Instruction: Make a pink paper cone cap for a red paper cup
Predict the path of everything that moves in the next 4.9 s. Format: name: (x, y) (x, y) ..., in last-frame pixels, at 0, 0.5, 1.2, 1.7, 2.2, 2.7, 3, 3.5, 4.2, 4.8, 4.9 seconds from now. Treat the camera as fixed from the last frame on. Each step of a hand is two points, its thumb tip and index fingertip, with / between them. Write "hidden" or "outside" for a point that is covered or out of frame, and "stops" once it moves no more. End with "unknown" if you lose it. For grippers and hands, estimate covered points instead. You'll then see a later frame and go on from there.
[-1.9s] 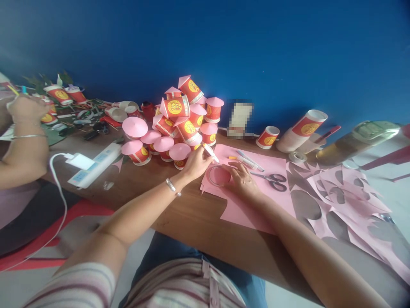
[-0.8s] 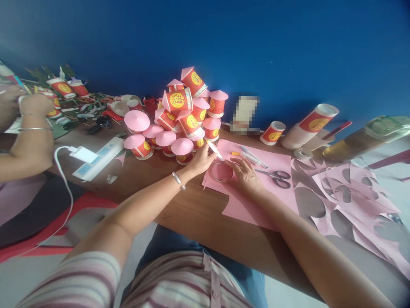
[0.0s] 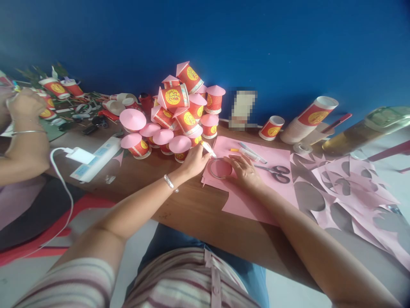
white marker pen: (209, 149) (205, 151) (202, 155) (201, 160) (201, 167) (203, 175) (204, 177) (209, 182) (213, 184) (216, 185) (217, 184)
left hand: (210, 153)/(210, 153) (207, 155)/(206, 154) (206, 159)/(205, 159) (205, 162)/(206, 163) (206, 168)/(204, 168) (207, 175)/(205, 175) (208, 177)/(207, 178) (209, 181)/(210, 182) (213, 182)/(214, 184) (217, 182)/(217, 185) (217, 182)/(218, 185)

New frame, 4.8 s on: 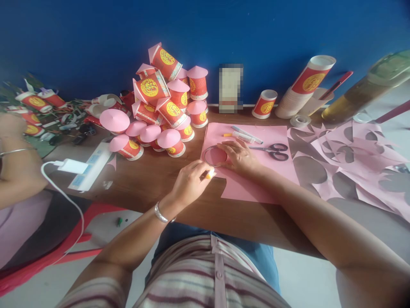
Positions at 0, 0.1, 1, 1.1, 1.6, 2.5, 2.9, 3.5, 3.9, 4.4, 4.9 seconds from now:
white marker pen: (211, 174) (211, 174) (185, 155) (186, 148) (207, 132) (203, 135) (202, 136) (210, 141) (214, 145) (234, 138) (224, 144)
yellow marker cap: (227, 134) (227, 134) (227, 134) (227, 134) (227, 134) (227, 134) (231, 137) (238, 143) (234, 147) hidden hidden
left hand: (211, 171)/(211, 174) (211, 171)/(212, 174) (195, 156)/(191, 153) (196, 151)/(193, 147) (211, 133)/(208, 132) (206, 137)/(205, 133) (205, 137)/(204, 135) (213, 143)/(212, 141) (217, 147)/(216, 145) (220, 154)/(215, 136) (214, 145)/(216, 143)
right hand: (217, 162)/(216, 145) (217, 163)/(216, 146) (216, 163)/(216, 146) (218, 163)/(217, 145) (218, 160)/(215, 147) (231, 137)/(223, 134) (228, 131)/(224, 128) (237, 144)/(238, 143) (231, 147)/(231, 150) (246, 141)/(244, 141) (239, 145)/(237, 145)

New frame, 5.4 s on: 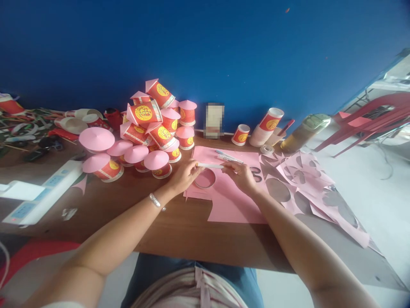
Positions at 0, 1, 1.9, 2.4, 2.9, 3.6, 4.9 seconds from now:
white marker pen: (210, 166) (222, 158) (222, 158) (222, 158) (222, 158) (222, 158) hidden
thin tape ring: (204, 178) (204, 174) (201, 181) (135, 195) (130, 199) stops
black-handled scissors: (254, 174) (254, 174) (254, 174) (254, 174) (246, 175) (250, 174) (223, 221)
pink paper sheet: (228, 186) (228, 186) (228, 186) (228, 186) (228, 186) (232, 187) (228, 169)
left hand: (204, 168)/(202, 168) (207, 183)/(205, 162) (202, 193)/(203, 169) (141, 202)/(141, 183) (193, 171)/(199, 162) (204, 163)/(200, 163) (206, 166)/(202, 166)
right hand: (223, 168)/(220, 169) (235, 162)/(234, 159) (229, 168)/(228, 172) (229, 167)/(228, 171) (237, 169)/(236, 169) (253, 173)/(250, 173) (220, 220)/(216, 227)

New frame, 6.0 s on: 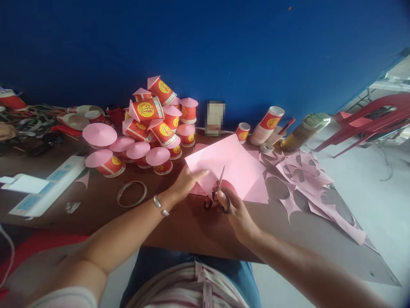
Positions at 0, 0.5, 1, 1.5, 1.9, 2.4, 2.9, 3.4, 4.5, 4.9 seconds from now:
black-handled scissors: (218, 191) (221, 182) (224, 185) (222, 188) (223, 187) (224, 186) (225, 187) (225, 187) stops

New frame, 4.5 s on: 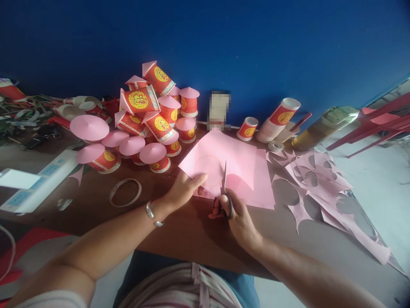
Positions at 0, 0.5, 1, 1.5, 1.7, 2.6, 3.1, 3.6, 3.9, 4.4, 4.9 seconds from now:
black-handled scissors: (224, 192) (222, 192) (222, 193) (221, 193) (221, 193) (221, 193) (220, 195) (216, 205) (214, 206) (219, 198) (221, 189)
pink paper sheet: (219, 162) (219, 163) (220, 163) (223, 163) (224, 163) (224, 164) (225, 163) (223, 164) (223, 165) (223, 164) (229, 169)
left hand: (209, 174)/(200, 189) (206, 172)/(195, 187) (203, 170)/(194, 186) (201, 168)/(195, 176) (200, 168)/(194, 176) (195, 159)/(196, 161) (210, 172)/(213, 169) (205, 166)/(206, 161) (203, 165)/(204, 165) (202, 163)/(204, 164) (208, 172)/(209, 176)
right hand: (222, 192)/(217, 203) (220, 193)/(218, 203) (220, 194)/(215, 201) (219, 194)/(213, 198) (220, 195)/(213, 200) (219, 194)/(213, 200) (216, 195)/(213, 200) (216, 205)/(209, 219) (214, 207)/(209, 217) (217, 196)/(213, 204) (220, 191)/(216, 200)

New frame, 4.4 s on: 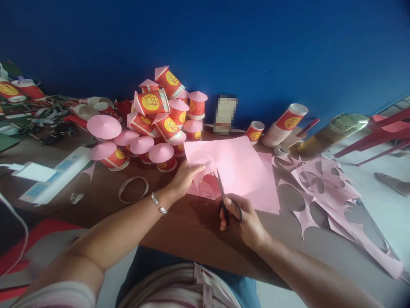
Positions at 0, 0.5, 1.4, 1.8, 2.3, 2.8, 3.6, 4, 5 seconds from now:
black-handled scissors: (224, 199) (227, 190) stops
pink paper sheet: (229, 166) (235, 171) (238, 175) (238, 175) (238, 176) (238, 175) (238, 175) (238, 176) (238, 179)
left hand: (209, 164)/(210, 166) (214, 173)/(214, 177) (219, 179)/(222, 185) (219, 179)/(221, 181) (218, 177)/(222, 174) (217, 177)/(220, 177) (214, 175)/(218, 168) (213, 174)/(212, 174) (211, 172)/(209, 168)
right hand: (223, 196)/(218, 205) (226, 192)/(221, 201) (225, 192)/(219, 196) (225, 192)/(221, 199) (226, 192)/(222, 200) (226, 192)/(221, 198) (226, 193)/(222, 200) (225, 193)/(222, 201) (224, 193)/(224, 206)

